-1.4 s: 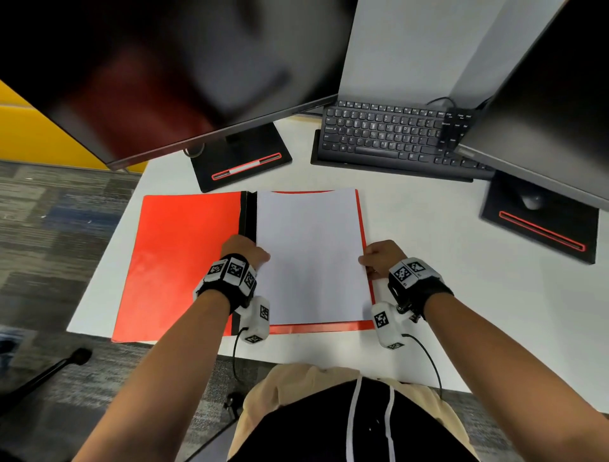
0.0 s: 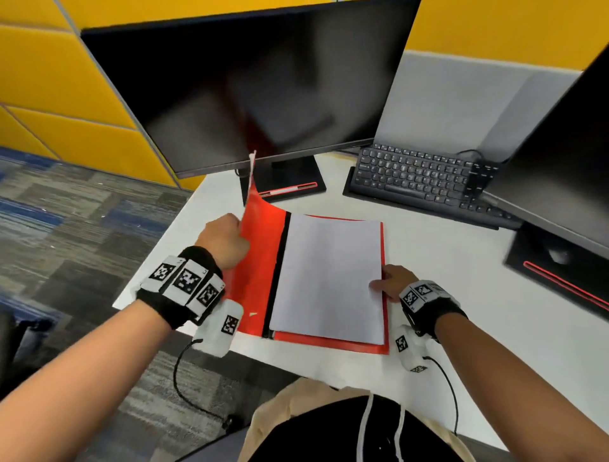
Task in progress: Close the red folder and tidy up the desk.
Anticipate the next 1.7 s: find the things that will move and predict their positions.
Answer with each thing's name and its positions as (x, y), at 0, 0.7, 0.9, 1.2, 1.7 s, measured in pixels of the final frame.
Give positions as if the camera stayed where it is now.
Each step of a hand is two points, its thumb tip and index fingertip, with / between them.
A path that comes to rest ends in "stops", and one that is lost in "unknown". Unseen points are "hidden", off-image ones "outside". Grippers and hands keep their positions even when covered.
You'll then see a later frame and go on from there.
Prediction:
red folder with papers: (314, 276) (337, 276) (335, 282) (337, 282) (358, 254)
left hand: (236, 236)/(237, 232) (311, 255)/(289, 244) (305, 275)/(285, 273) (306, 274)/(283, 265) (330, 245)/(312, 240)
right hand: (370, 285)/(377, 277) (382, 265)/(384, 271) (390, 280)/(390, 281) (392, 285)/(391, 292) (411, 271)/(408, 276)

